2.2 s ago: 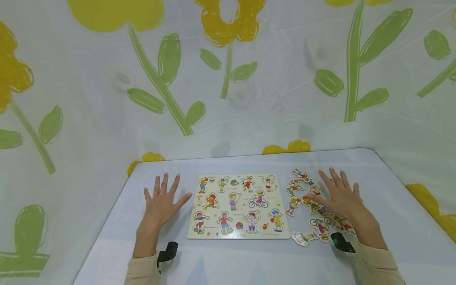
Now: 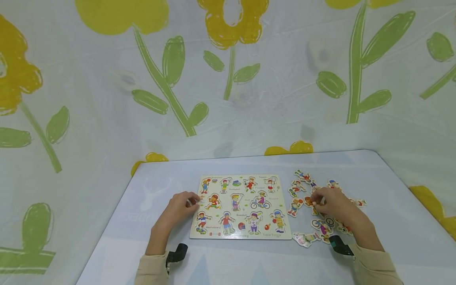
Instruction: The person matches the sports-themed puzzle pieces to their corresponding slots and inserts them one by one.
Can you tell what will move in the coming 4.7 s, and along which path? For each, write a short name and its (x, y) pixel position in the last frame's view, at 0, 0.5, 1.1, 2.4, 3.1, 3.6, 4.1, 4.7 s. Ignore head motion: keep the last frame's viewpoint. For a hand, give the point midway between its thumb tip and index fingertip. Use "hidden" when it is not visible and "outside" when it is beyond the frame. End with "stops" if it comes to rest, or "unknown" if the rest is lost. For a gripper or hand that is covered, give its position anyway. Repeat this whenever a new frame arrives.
orange running child puzzle piece: (312, 204) (312, 204) (311, 204) (303, 202) (299, 201) (293, 201) (287, 202) (281, 202)
right hand: (312, 206) (312, 206) (312, 205) (303, 205) (298, 204) (294, 204) (288, 204) (280, 205)

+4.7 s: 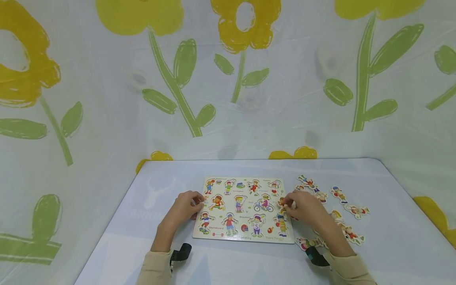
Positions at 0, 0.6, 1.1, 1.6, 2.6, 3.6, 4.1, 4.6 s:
orange running child puzzle piece: (284, 205) (274, 204) (269, 204) (264, 203) (246, 202) (227, 204) (220, 203) (218, 203)
right hand: (284, 208) (275, 208) (269, 207) (264, 205) (245, 204) (227, 205) (220, 205) (217, 204)

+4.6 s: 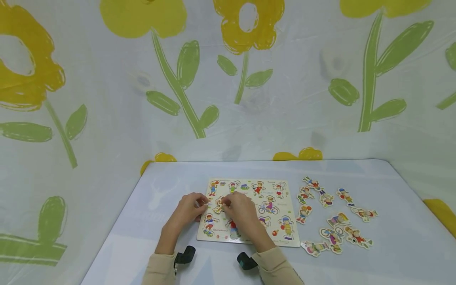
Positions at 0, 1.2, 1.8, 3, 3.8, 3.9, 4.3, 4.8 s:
right hand: (221, 206) (219, 205) (219, 206) (219, 213) (247, 201) (251, 200) (263, 196) (285, 190)

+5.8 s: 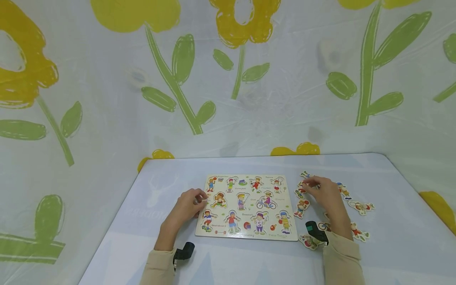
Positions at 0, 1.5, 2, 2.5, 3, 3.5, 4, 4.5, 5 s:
skateboarding child puzzle piece: (301, 189) (301, 189) (301, 190) (298, 188) (291, 188) (282, 189) (273, 192) (267, 195) (262, 196)
right hand: (303, 186) (302, 187) (302, 186) (301, 185) (292, 183) (284, 184) (272, 187) (266, 189) (261, 191)

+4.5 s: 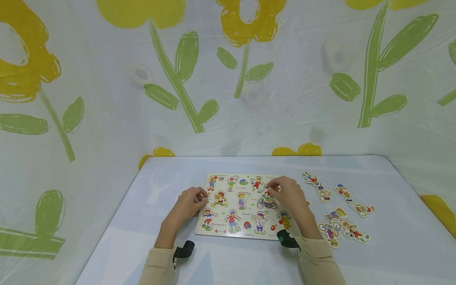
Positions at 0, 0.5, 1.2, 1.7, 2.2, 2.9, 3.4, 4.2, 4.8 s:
skateboarding child puzzle piece: (268, 195) (263, 196) (258, 199) (249, 202) (241, 207) (229, 214) (222, 219) (211, 222) (209, 222)
right hand: (267, 189) (262, 191) (256, 194) (248, 198) (239, 202) (227, 208) (219, 212) (208, 217) (206, 216)

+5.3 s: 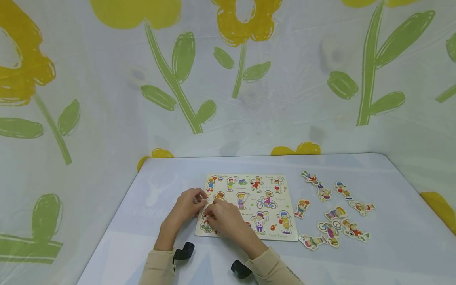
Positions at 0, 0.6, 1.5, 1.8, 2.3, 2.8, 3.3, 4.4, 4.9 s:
right hand: (205, 217) (206, 218) (217, 221) (225, 218) (240, 218) (252, 213) (264, 210) (285, 202) (293, 203)

